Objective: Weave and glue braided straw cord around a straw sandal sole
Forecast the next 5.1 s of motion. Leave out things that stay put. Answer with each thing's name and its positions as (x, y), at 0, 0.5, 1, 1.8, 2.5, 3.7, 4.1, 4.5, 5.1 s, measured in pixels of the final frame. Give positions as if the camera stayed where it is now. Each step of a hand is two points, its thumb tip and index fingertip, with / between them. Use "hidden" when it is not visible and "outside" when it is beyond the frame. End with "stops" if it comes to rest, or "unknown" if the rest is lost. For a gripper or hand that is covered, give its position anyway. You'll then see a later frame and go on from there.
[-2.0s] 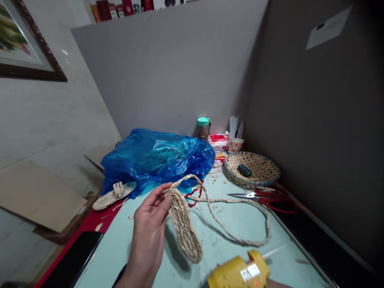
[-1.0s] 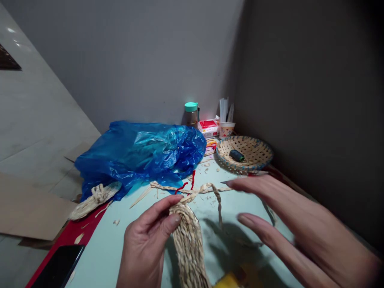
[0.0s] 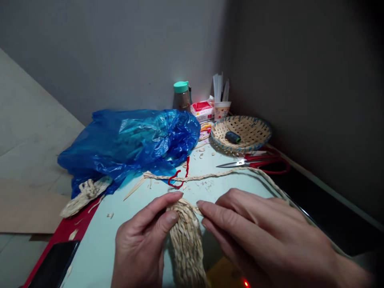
woven straw sandal sole: (188, 246) (188, 244) (187, 245) (185, 245) (184, 244) (183, 239) (189, 239) (192, 240) (196, 244)
braided straw cord: (258, 171) (281, 186) (281, 186) (281, 186) (282, 188) (277, 188) (279, 188) (281, 186) (283, 185)
left hand: (181, 203)/(174, 196) (180, 201)/(172, 194) (181, 202)/(172, 194) (175, 203)/(166, 192) (171, 202)/(163, 190) (172, 202)/(168, 191) (179, 202)/(177, 194) (178, 204)/(178, 197) (182, 204)/(185, 199)
right hand: (211, 216)/(203, 219) (209, 222)/(196, 211) (205, 229)/(195, 210) (206, 234)/(192, 205) (210, 233)/(187, 204) (200, 243)/(185, 201) (207, 238)/(184, 199) stops

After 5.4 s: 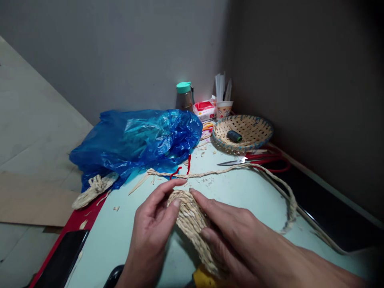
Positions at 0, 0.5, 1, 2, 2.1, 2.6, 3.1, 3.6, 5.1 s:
woven straw sandal sole: (195, 229) (197, 231) (200, 222) (217, 245) (221, 250) (228, 272) (202, 227) (188, 200) (214, 185)
braided straw cord: (278, 181) (279, 180) (281, 181) (284, 164) (285, 165) (275, 164) (199, 177) (258, 168) (238, 219)
left hand: (180, 194)/(184, 182) (179, 199)/(191, 194) (187, 204)/(192, 192) (191, 211)/(198, 211) (193, 213)/(200, 214) (193, 219)/(195, 215) (179, 208)/(172, 175) (167, 186)/(171, 169) (167, 188)/(173, 178)
right hand: (205, 228)/(181, 196) (206, 227)/(180, 200) (211, 221)/(189, 186) (233, 195)/(226, 201) (232, 191)/(222, 196) (188, 189)/(183, 192) (188, 168)/(183, 166) (198, 189)/(199, 194) (213, 178)/(206, 178)

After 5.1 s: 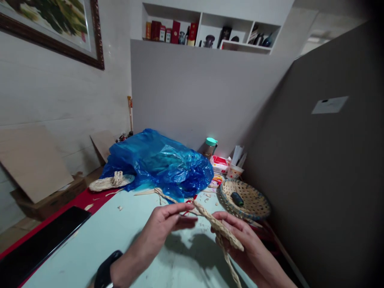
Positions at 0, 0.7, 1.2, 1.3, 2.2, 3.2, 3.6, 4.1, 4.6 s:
woven straw sandal sole: (218, 226) (208, 215) (196, 212) (195, 211) (213, 203) (204, 207) (205, 208) (199, 214) (196, 219)
braided straw cord: (229, 262) (228, 273) (255, 236) stops
left hand: (187, 210)/(190, 206) (209, 233)/(208, 238) (203, 228)/(204, 227) (202, 227)/(203, 226) (197, 225)/(188, 241) (200, 233)/(194, 251) (196, 223)/(194, 222) (198, 231)/(192, 253) (195, 225)/(190, 250)
right hand: (221, 220)/(213, 219) (219, 219)/(217, 213) (212, 232)/(212, 229) (210, 233)/(209, 233) (218, 221)/(216, 231) (208, 233)/(210, 239) (210, 231)/(210, 239) (205, 240)/(210, 253) (208, 241)/(207, 247)

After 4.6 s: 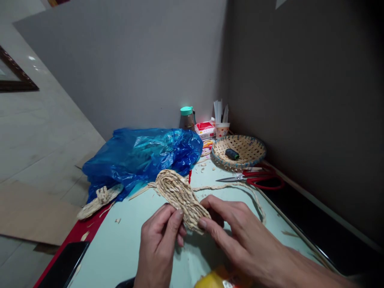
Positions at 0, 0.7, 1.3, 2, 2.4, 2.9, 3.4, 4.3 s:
woven straw sandal sole: (183, 201) (186, 204) (183, 214) (190, 205) (189, 210) (183, 225) (189, 227) (209, 247)
braided straw cord: (247, 189) (247, 189) (247, 189) (247, 189) (247, 189) (239, 188) (242, 185) (213, 193)
left hand: (183, 208)/(187, 234) (189, 210)/(192, 224) (195, 237)/(202, 234) (180, 202)/(179, 209) (171, 201)/(167, 229) (149, 194)/(158, 191) (175, 215)/(180, 206) (186, 222)/(194, 223)
right hand: (202, 217)/(202, 223) (203, 215)/(191, 215) (202, 219)/(187, 226) (204, 205)/(207, 230) (201, 206)/(196, 224) (206, 236)/(198, 242) (215, 225)/(210, 236) (226, 192)/(215, 195)

